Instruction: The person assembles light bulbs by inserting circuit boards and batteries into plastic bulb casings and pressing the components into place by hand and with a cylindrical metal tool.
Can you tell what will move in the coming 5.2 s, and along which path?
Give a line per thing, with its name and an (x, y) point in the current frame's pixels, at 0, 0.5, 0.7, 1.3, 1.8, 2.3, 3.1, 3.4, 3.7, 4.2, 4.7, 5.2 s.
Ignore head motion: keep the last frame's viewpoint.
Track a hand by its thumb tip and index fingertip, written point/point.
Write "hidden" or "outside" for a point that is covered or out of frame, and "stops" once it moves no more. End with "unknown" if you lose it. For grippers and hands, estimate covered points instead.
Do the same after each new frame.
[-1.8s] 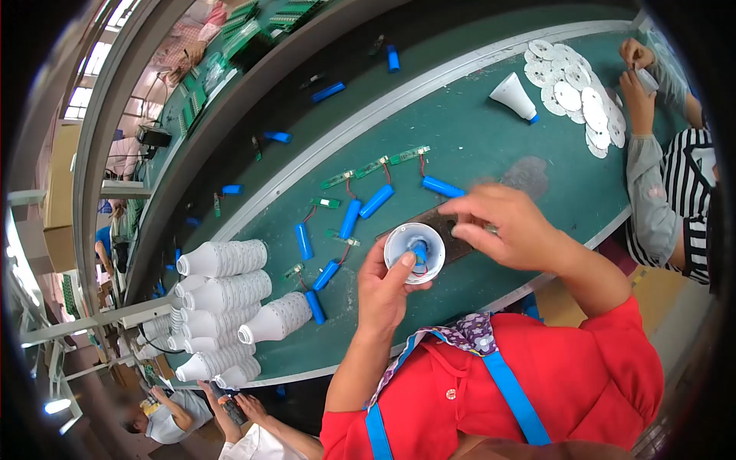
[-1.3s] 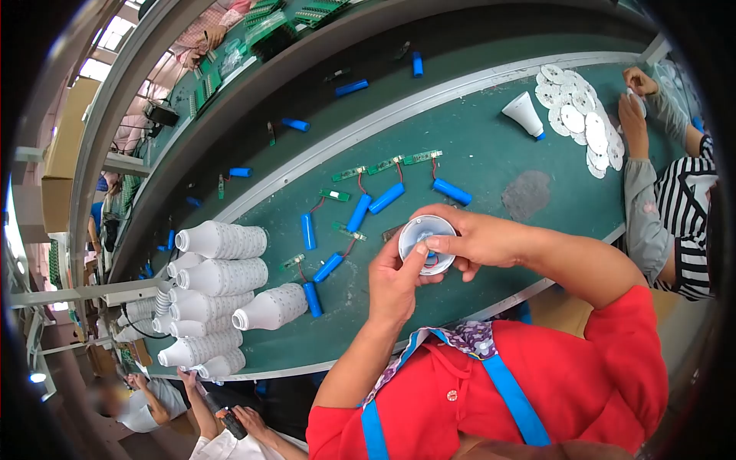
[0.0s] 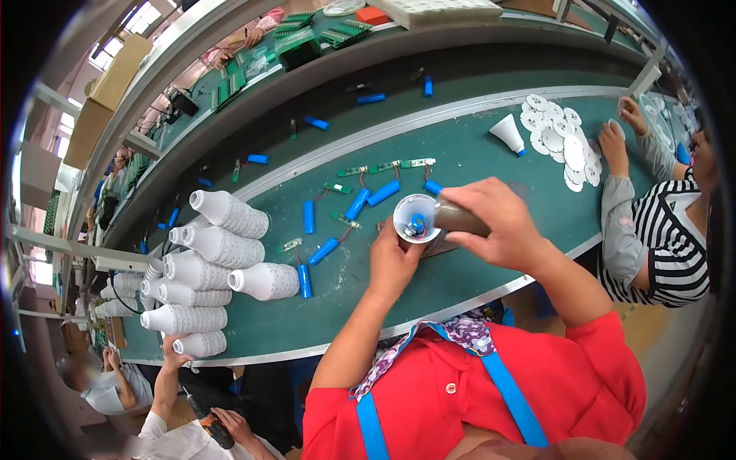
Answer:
white bulb casing with battery inside: (417, 219) (420, 220) (417, 219) (420, 220) (405, 160) (549, 154) (561, 161) stops
cylindrical metal tool: (460, 216) (433, 201) (422, 219) (475, 186) (493, 221) stops
blue battery wired to circuit board: (428, 86) (428, 86) (428, 86) (428, 86) (428, 86) (428, 86) (462, 101) (468, 198) (431, 262) (444, 305) (434, 308) (436, 318)
white plastic bulb casing: (255, 281) (255, 281) (255, 281) (255, 281) (255, 281) (255, 281) (255, 281) (255, 281) (255, 281) (256, 281) (285, 284) (402, 292)
left hand: (427, 236)/(412, 212) (423, 237)/(408, 211) (421, 239)/(407, 211) (420, 237)/(408, 211) (413, 169)/(410, 159) (545, 157)/(533, 142) (461, 107)/(459, 98) (460, 207)/(469, 187) (420, 278)/(423, 257) (247, 285)/(230, 272) (261, 296)/(249, 272) (393, 304)/(372, 269)
right hand: (456, 232)/(451, 191) (435, 224)/(415, 181) (432, 237)/(406, 203) (466, 204)/(463, 160) (494, 233)/(496, 205) (548, 178)/(555, 164) (547, 171)/(541, 172) (507, 190)/(494, 198) (472, 233)/(460, 232) (437, 254)/(421, 255) (409, 275)/(397, 272) (409, 298)/(393, 291)

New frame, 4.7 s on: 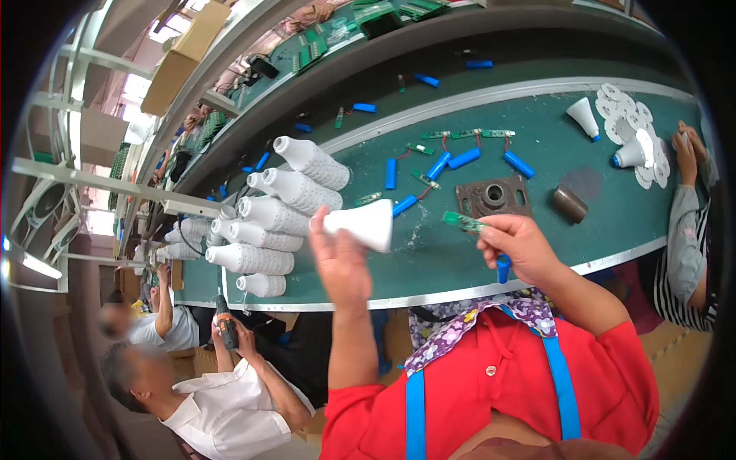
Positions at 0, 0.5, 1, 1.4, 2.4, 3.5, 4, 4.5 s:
blue battery wired to circuit board: (504, 268) (503, 281) (507, 284) (504, 283) (501, 281) (494, 278) (480, 259) (467, 241)
white plastic bulb casing: (362, 225) (474, 251) (467, 256) (467, 257) (464, 257) (461, 258) (459, 243) (434, 233)
left hand: (337, 230)/(328, 209) (465, 259)/(449, 221) (463, 265)/(443, 231) (462, 267)/(442, 234) (458, 267)/(441, 238) (457, 273)/(436, 241) (433, 260)/(436, 248) (407, 244)/(412, 226)
right hand: (484, 229)/(472, 227) (481, 254)/(466, 247) (490, 262)/(478, 270) (484, 256)/(476, 271) (479, 254)/(474, 269) (482, 259)/(466, 259) (469, 255)/(458, 242) (490, 239)/(480, 247)

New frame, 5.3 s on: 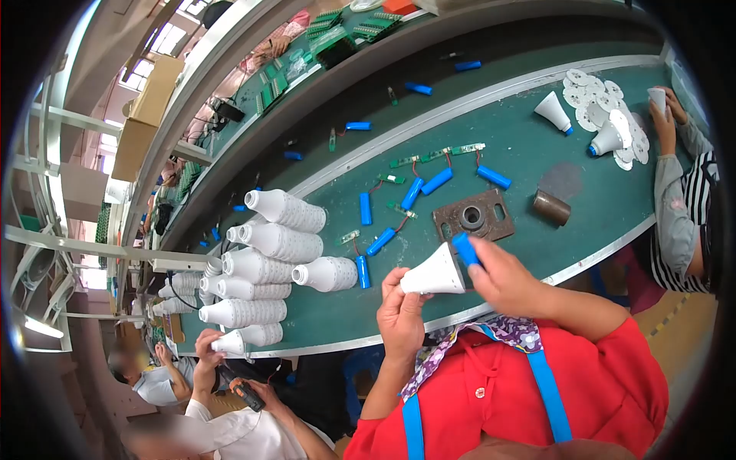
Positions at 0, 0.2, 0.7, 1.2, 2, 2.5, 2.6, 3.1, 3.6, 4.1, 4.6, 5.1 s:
blue battery wired to circuit board: (466, 251) (480, 278) (454, 285) (435, 278) (491, 212) (482, 212) (480, 212) (473, 212) (471, 207) (468, 203) (468, 204) (469, 209)
white plastic bulb casing: (436, 274) (450, 278) (437, 285) (425, 289) (488, 209) (456, 202) (455, 203) (471, 205) stops
left hand: (412, 290)/(418, 281) (428, 293)/(435, 284) (411, 292)/(415, 283) (398, 287)/(404, 276) (462, 219)/(466, 207) (452, 211)/(458, 196) (461, 208)/(462, 198) (467, 208)/(463, 196) (464, 207)/(461, 197) (466, 205)/(465, 193) (465, 203)/(466, 195) (482, 227)/(456, 189)
right hand: (469, 270)/(464, 243) (479, 291)/(473, 256) (467, 302)/(457, 280) (458, 293)/(449, 273) (504, 226)/(507, 215) (476, 222)/(475, 216) (477, 218)/(477, 211) (485, 182)/(484, 187) (475, 202)/(473, 191) (469, 199)/(472, 191) (469, 200)/(470, 192) (545, 225)/(543, 189)

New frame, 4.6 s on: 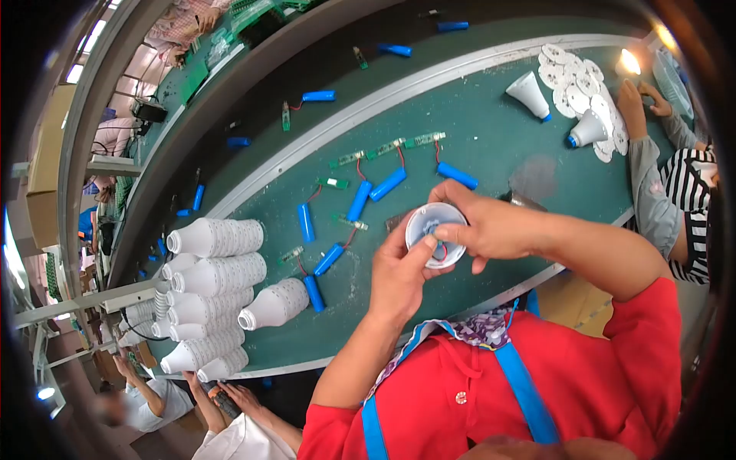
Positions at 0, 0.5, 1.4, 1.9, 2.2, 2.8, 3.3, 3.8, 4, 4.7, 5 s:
cylindrical metal tool: (527, 202) (518, 205) (482, 242) (446, 237) (523, 205) (522, 216) stops
blue battery wired to circuit board: (434, 231) (436, 241) (436, 228) (436, 229) (436, 230) (423, 207) (498, 165) (543, 140) stops
white plastic bulb casing: (437, 235) (437, 239) (437, 229) (433, 230) (437, 231) (387, 192) (555, 137) (556, 120) stops
blue battery wired to circuit board: (453, 25) (453, 25) (453, 25) (453, 25) (453, 25) (453, 25) (453, 25) (453, 25) (472, 58) (526, 229) (484, 335)
left hand: (431, 234)/(430, 215) (454, 267)/(418, 214) (442, 250)/(419, 220) (443, 251)/(422, 223) (442, 247)/(424, 222) (390, 208)/(390, 184) (557, 155)/(540, 129) (545, 176)/(535, 152) (528, 196)/(520, 164) (462, 212)/(454, 178) (424, 317)/(419, 299)
right hand: (436, 231)/(435, 212) (519, 232)/(520, 196) (467, 294)/(466, 284) (458, 267)/(439, 245) (523, 230)/(527, 196) (526, 234)/(533, 204) (573, 193)/(581, 170) (512, 30)/(514, 19) (466, 16)/(467, 7) (501, 183)/(493, 185) (446, 305)/(441, 295)

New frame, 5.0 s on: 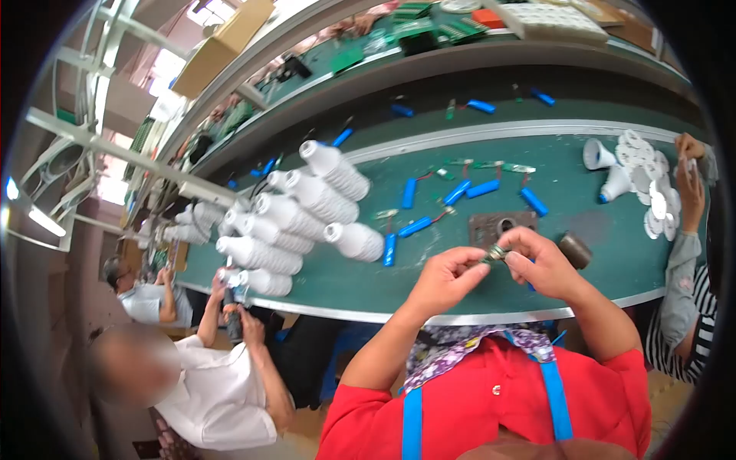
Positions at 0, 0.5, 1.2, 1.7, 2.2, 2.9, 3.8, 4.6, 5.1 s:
blue battery wired to circuit board: (529, 279) (507, 291) (491, 289) (505, 310) (501, 317) (505, 319) (513, 293) (498, 293) (486, 259)
white plastic bulb casing: (348, 238) (348, 238) (365, 241) (465, 271) (469, 281) (469, 281) (471, 279) (457, 269) (454, 265)
left hand: (484, 271)/(484, 258) (346, 241)/(320, 222) (349, 244)/(327, 219) (469, 289)/(450, 248) (468, 297)/(451, 263) (471, 297)/(454, 264) (464, 298)/(450, 265) (435, 272)/(444, 258) (430, 275)/(431, 254)
right hand: (506, 258)/(503, 252) (462, 268)/(463, 274) (470, 245)/(465, 251) (482, 271)/(473, 272) (481, 278)/(468, 278) (488, 279)/(476, 285) (479, 287)/(467, 275) (481, 303)/(479, 270) (499, 281)/(503, 270)

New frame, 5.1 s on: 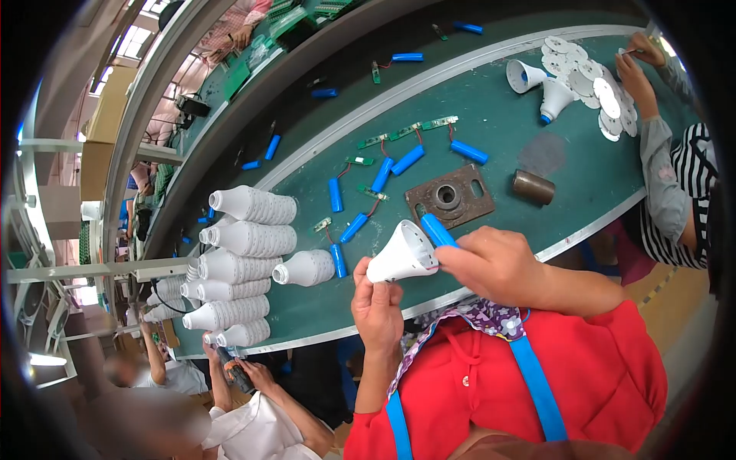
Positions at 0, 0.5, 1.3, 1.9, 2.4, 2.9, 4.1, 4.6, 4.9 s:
blue battery wired to circuit board: (438, 232) (427, 268) (426, 268) (456, 184) (451, 186) (446, 188) (439, 183) (441, 183) (442, 189)
white plastic bulb casing: (404, 256) (407, 271) (408, 275) (454, 183) (430, 187) (442, 189) stops
left hand: (377, 284)/(370, 260) (384, 290)/(387, 270) (389, 280)/(389, 265) (430, 198)/(435, 189) (430, 189)/(436, 174) (438, 185)/(437, 174) (437, 193)/(436, 173) (439, 190)/(438, 172) (448, 205)/(431, 171)
right hand: (450, 268)/(448, 257) (440, 287)/(435, 261) (440, 286)/(437, 264) (465, 196)/(469, 182) (448, 198)/(454, 184) (470, 137)/(460, 128) (436, 181)/(436, 176) (439, 182)/(439, 176) (501, 182)/(495, 140)

